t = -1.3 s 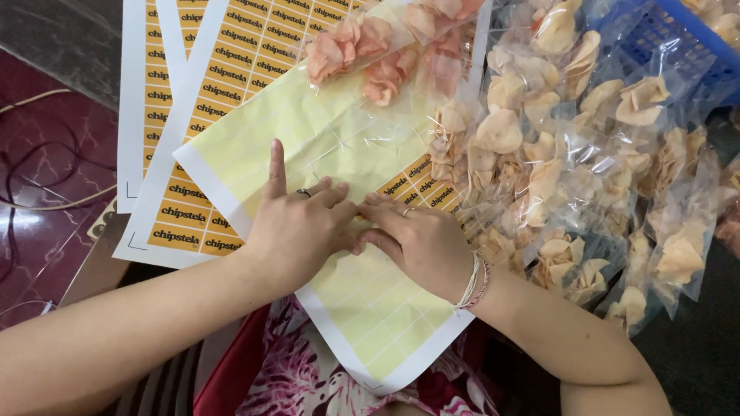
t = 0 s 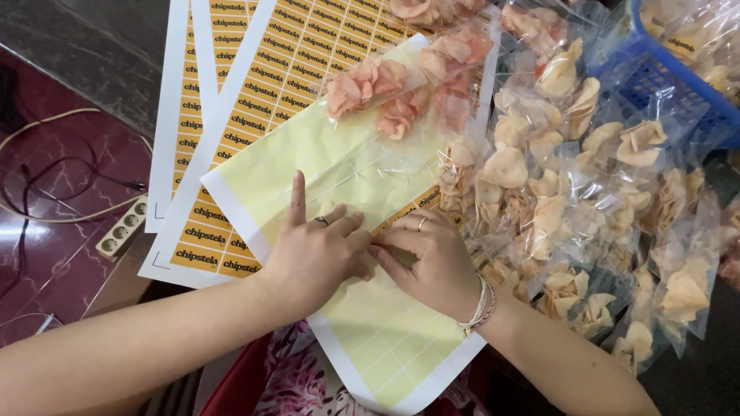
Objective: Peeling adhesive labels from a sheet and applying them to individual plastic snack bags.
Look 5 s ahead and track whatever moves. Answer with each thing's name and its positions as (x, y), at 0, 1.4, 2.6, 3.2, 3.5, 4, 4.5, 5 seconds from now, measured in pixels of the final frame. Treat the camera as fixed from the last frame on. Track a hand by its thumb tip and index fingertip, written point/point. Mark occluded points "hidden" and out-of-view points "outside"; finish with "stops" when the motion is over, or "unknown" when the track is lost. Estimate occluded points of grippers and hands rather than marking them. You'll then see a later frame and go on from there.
left hand: (369, 274)/(361, 236) (363, 277)/(357, 229) (362, 282)/(351, 226) (364, 279)/(361, 228) (368, 280)/(362, 232) (370, 282)/(360, 236) (366, 282)/(368, 229) (365, 284)/(375, 227)
right hand: (371, 246)/(371, 243) (373, 244)/(375, 241) (378, 240)/(379, 237) (379, 234)/(383, 236) (394, 225)/(393, 229) (406, 217)/(404, 223) (415, 213)/(416, 222) (413, 214)/(414, 220)

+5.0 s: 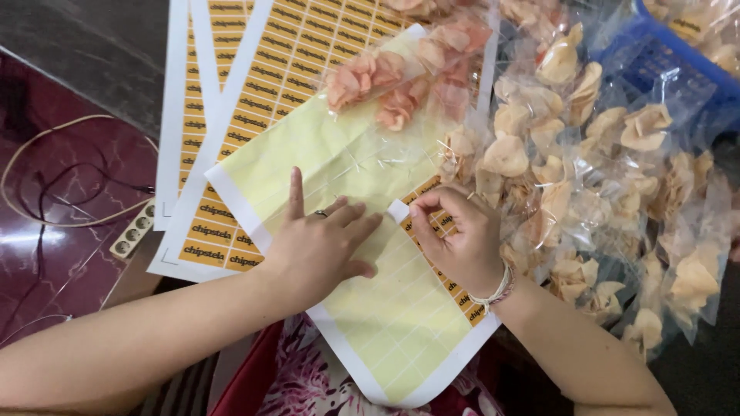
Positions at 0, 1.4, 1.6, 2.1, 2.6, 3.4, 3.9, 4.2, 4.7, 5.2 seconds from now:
orange chipstela label: (400, 209) (397, 224) (402, 229) (466, 250) (564, 265) (691, 268) (701, 267) (701, 267) (700, 265) (708, 267)
clear bag of round pale chips: (645, 127) (645, 127) (645, 127) (645, 127) (645, 127) (645, 127) (645, 127) (657, 131) (666, 140) (681, 146)
left hand: (369, 275)/(377, 218) (378, 229)/(385, 224) (384, 236)/(390, 227) (419, 274)/(433, 239) (497, 305)/(524, 264) (533, 313)/(555, 249) (625, 171)/(603, 144) (699, 172)/(689, 120) (649, 175)/(663, 165) (672, 183)/(684, 120)
right hand: (413, 204)/(413, 210) (413, 221)/(420, 196) (413, 228)/(415, 220) (482, 251)/(477, 244) (584, 271)/(579, 265) (704, 274)/(697, 270) (714, 276)/(707, 270) (713, 276)/(708, 269) (711, 275)/(706, 266) (720, 276)/(715, 269)

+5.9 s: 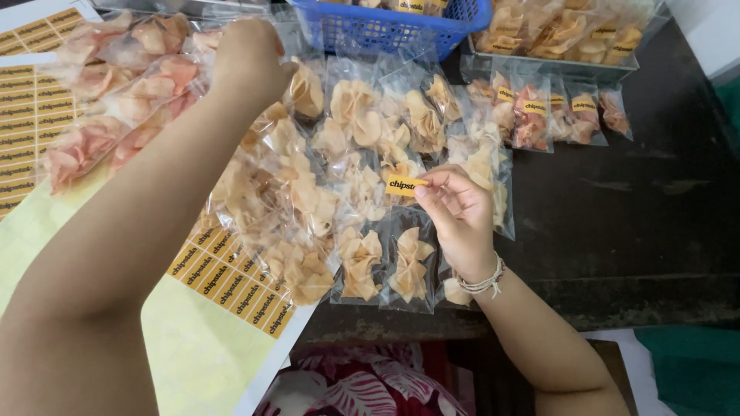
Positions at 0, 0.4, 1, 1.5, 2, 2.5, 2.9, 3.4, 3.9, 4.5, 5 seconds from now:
orange chipstela label: (406, 185) (406, 186) (416, 175) (393, 192) (431, 140) (446, 135) (433, 138) (427, 141) (430, 134) (408, 166) (376, 215)
clear bag of folded pale chips: (305, 89) (312, 92) (327, 83) (344, 141) (373, 170) (374, 175) (371, 188) (367, 199) (370, 188) (372, 208) (378, 216)
left hand: (296, 65)/(275, 61) (313, 83)/(293, 77) (325, 76)/(299, 57) (342, 164)/(334, 141) (369, 202)/(355, 148) (366, 193)/(361, 191) (356, 177)/(354, 177) (324, 147)/(336, 168) (358, 200)/(349, 168) (368, 223)/(372, 174) (372, 234)/(368, 188)
right hand: (417, 189)/(414, 183) (417, 189)/(414, 184) (428, 183)/(425, 180) (403, 194)/(401, 186) (398, 204)/(441, 147) (390, 208)/(459, 142) (375, 220)/(448, 144) (374, 228)/(442, 146) (369, 213)/(427, 146) (409, 184)/(415, 163) (385, 212)/(388, 206)

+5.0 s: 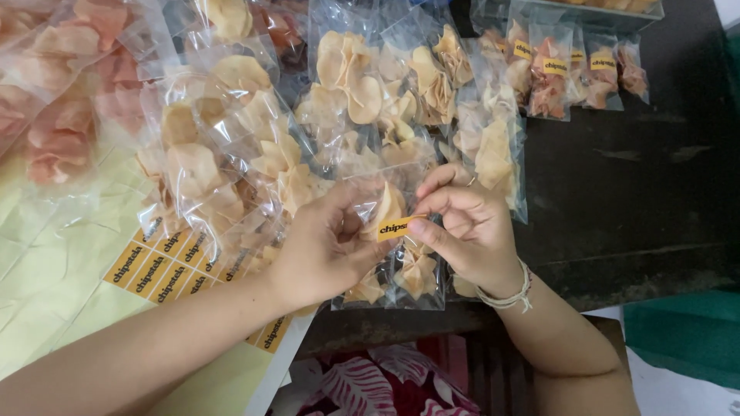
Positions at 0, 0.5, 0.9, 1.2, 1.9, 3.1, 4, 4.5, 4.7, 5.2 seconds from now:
orange chipstela label: (399, 228) (392, 229) (390, 231) (390, 230) (391, 225) (382, 219) (375, 196) (366, 223) (365, 222) (363, 217)
clear bag of folded pale chips: (387, 211) (386, 213) (386, 214) (385, 214) (386, 213) (385, 207) (376, 190) (367, 215) stops
left hand: (392, 247)/(386, 191) (396, 244)/(391, 184) (396, 245)/(389, 179) (396, 243)/(389, 202) (385, 230)/(389, 189) (390, 226)/(383, 214) (362, 201)/(364, 201) (390, 230)/(365, 220) (377, 228)/(377, 200) (366, 223)/(354, 243)
right hand: (410, 225)/(413, 217) (402, 227)/(407, 220) (400, 227)/(404, 220) (398, 227)/(405, 220) (399, 228)/(403, 223) (395, 219)/(402, 217) (389, 208)/(394, 201) (380, 225)/(383, 219) (379, 224)/(379, 223) (374, 224)/(375, 223)

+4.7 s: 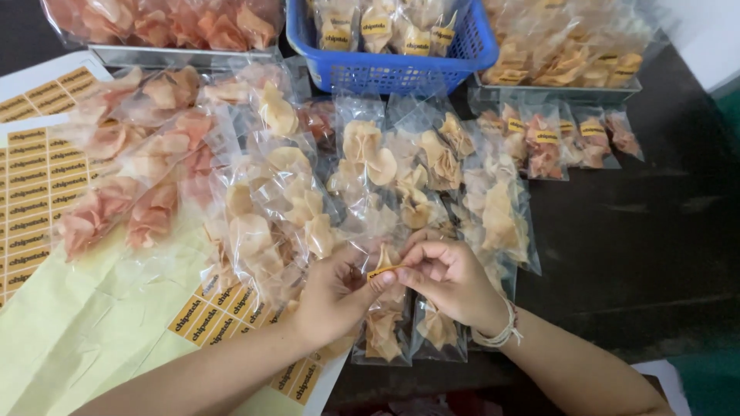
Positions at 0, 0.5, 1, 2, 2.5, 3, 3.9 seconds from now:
left hand: (394, 276)/(393, 253) (385, 272)/(376, 290) (374, 265)/(361, 291) (385, 273)/(384, 270) (384, 274)/(378, 276) (385, 277)/(387, 252) (378, 267)/(391, 244)
right hand: (396, 274)/(397, 273) (392, 274)/(393, 273) (394, 273)/(395, 272) (394, 272)/(398, 274) (392, 270)/(398, 271) (392, 273)/(400, 272) (398, 269)/(408, 251)

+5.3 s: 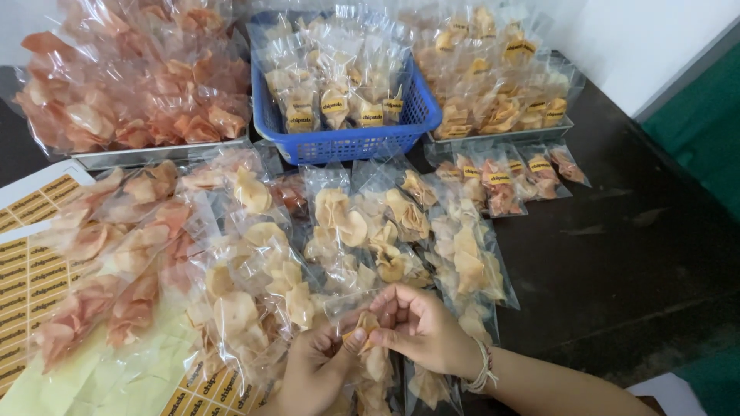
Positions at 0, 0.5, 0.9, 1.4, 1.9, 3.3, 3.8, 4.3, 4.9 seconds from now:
left hand: (366, 334)/(376, 312) (376, 351)/(375, 319) (371, 345)/(374, 313) (356, 329)/(366, 301) (370, 344)/(367, 308) (367, 341)/(361, 303) (347, 327)/(358, 301) (360, 338)/(360, 307) (346, 328)/(357, 311)
right hand: (370, 336)/(374, 315) (376, 331)/(373, 313) (369, 347)/(367, 311) (373, 334)/(366, 308) (370, 340)/(367, 311) (369, 336)/(365, 309) (370, 328)/(360, 306) (366, 335)/(364, 304) (369, 322)/(361, 297)

